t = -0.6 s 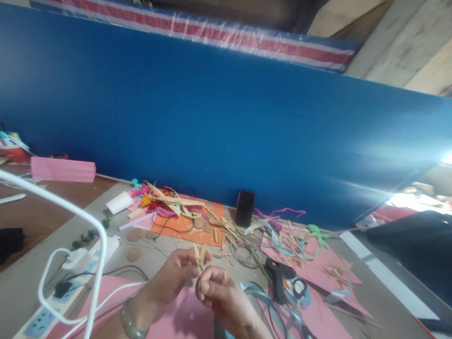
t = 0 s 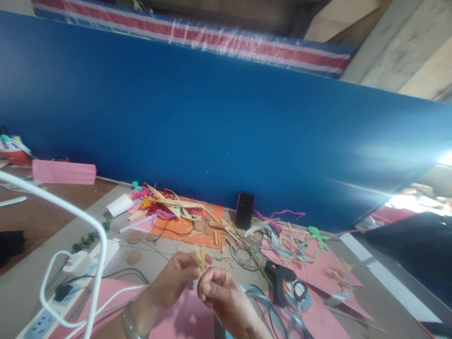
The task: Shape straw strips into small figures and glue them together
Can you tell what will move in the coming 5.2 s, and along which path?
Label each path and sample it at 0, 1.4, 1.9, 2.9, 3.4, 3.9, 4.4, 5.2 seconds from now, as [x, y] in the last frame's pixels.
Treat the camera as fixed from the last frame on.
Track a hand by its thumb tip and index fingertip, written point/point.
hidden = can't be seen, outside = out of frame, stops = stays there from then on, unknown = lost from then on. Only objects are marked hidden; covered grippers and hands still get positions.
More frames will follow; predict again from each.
small straw figure: [201, 262] [203, 257] [206, 259] [187, 233] [167, 223] [174, 225] [180, 230] [190, 236]
left hand: [203, 271]/[211, 262] [195, 246]/[194, 256] [206, 264]/[205, 258] [190, 242]/[190, 246] [172, 230]/[172, 231] [177, 232]/[177, 235] [185, 237]/[184, 242] [193, 244]/[192, 250]
right hand: [205, 284]/[205, 290] [219, 258]/[218, 266] [208, 261]/[207, 265] [225, 252]/[229, 269] [215, 243]/[215, 250] [244, 227]/[239, 231] [238, 267]/[235, 270] [234, 264]/[234, 267]

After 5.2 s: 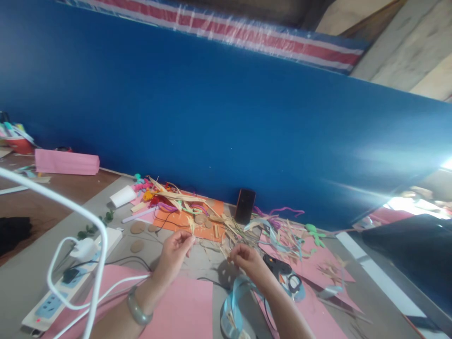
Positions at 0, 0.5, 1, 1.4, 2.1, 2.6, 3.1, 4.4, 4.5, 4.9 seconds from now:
small straw figure: [192, 228] [205, 242] [203, 240] [208, 245] [206, 243] [210, 252] [211, 254] [212, 249] stops
thin straw strip: [229, 256] [214, 252] [213, 254] hidden hidden hidden hidden hidden hidden hidden
left hand: [195, 236]/[193, 242] [208, 254]/[210, 258] [206, 250]/[205, 256] [209, 256]/[208, 260] [207, 254]/[206, 256] [214, 261]/[211, 266] stops
right hand: [233, 256]/[233, 259] [214, 257]/[216, 255] [212, 252]/[215, 254] [210, 250]/[210, 257] [211, 255]/[213, 250] [216, 251]/[215, 259] [216, 252]/[217, 265] stops

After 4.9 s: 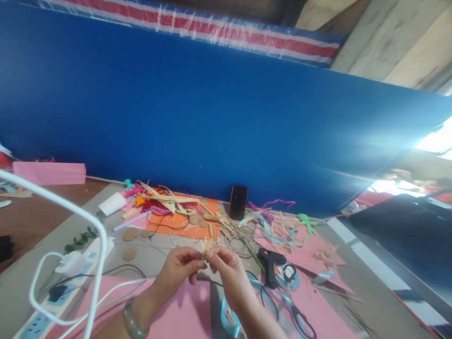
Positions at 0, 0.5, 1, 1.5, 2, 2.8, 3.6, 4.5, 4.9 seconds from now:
black hot glue gun: [270, 263] [270, 263] [270, 263] [270, 263] [270, 263] [269, 261] [277, 252] [232, 262] [230, 263]
left hand: [207, 260]/[205, 266] [209, 260]/[203, 267] [207, 260]/[205, 267] [207, 260]/[206, 269] [205, 258]/[204, 267] [202, 256]/[201, 262] [201, 251]/[201, 256] stops
right hand: [208, 250]/[211, 266] [207, 257]/[206, 261] [204, 259]/[206, 261] [206, 257]/[206, 261] [213, 263]/[212, 260] [263, 266]/[270, 260] [271, 270]/[277, 249] [230, 274]/[230, 279] [227, 273]/[224, 274]

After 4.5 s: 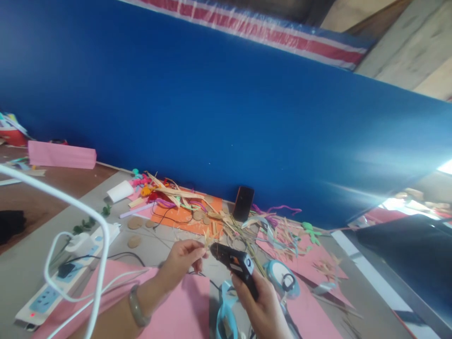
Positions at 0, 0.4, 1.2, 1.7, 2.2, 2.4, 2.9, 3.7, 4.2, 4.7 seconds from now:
right hand: [235, 274]/[234, 278] [231, 273]/[228, 273] [231, 274]/[233, 285] [232, 275]/[231, 279] [232, 274]/[232, 281] [233, 274]/[234, 287] [232, 274]/[235, 289] [232, 276]/[236, 290] [231, 276]/[235, 293] [230, 278]/[236, 296]

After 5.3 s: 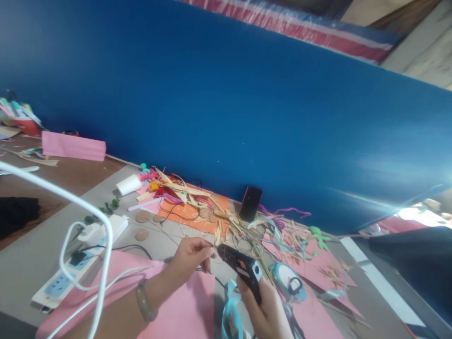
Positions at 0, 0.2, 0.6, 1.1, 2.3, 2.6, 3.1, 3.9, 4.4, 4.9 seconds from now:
small straw figure: [218, 238] [218, 238] [217, 238] [217, 242] [216, 245] [217, 245] [222, 251] [224, 254] stops
black hot glue gun: [242, 265] [242, 266] [243, 265] [309, 267] [259, 255] [265, 259] stops
left hand: [216, 248]/[214, 256] [216, 248]/[214, 256] [216, 248]/[214, 256] [216, 249]/[214, 255] [215, 251]/[214, 260] [217, 253]/[215, 260] [221, 260]/[219, 268] stops
right hand: [240, 278]/[243, 293] [239, 279]/[242, 292] [240, 277]/[242, 288] [299, 282]/[298, 272] [265, 269]/[263, 257] [252, 269]/[249, 258] [226, 255]/[223, 264] [226, 256]/[228, 270] [227, 256]/[226, 270] [228, 260]/[227, 273]

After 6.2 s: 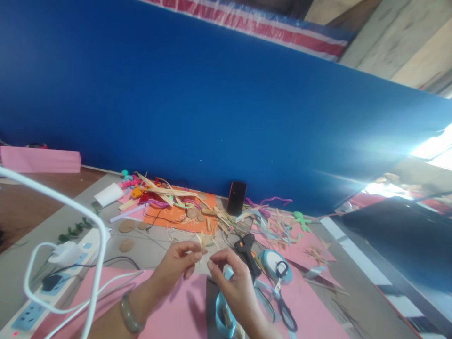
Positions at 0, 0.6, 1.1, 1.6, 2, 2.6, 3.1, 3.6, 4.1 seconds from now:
small straw figure: [203, 245] [206, 247] [204, 251] [204, 254] [207, 255] hidden hidden hidden hidden
left hand: [203, 253]/[203, 254] [206, 256]/[208, 257] [205, 259]/[201, 263] [210, 265]/[205, 270] [212, 272]/[206, 275] outside/[217, 336] [202, 338]/outside outside outside
right hand: [211, 262]/[211, 265] [206, 257]/[207, 267] [207, 263]/[207, 272] [207, 268]/[208, 279] [208, 273]/[210, 284] [229, 246]/[233, 253] [226, 229]/[229, 243] [233, 223]/[237, 233] [212, 240]/[208, 243]

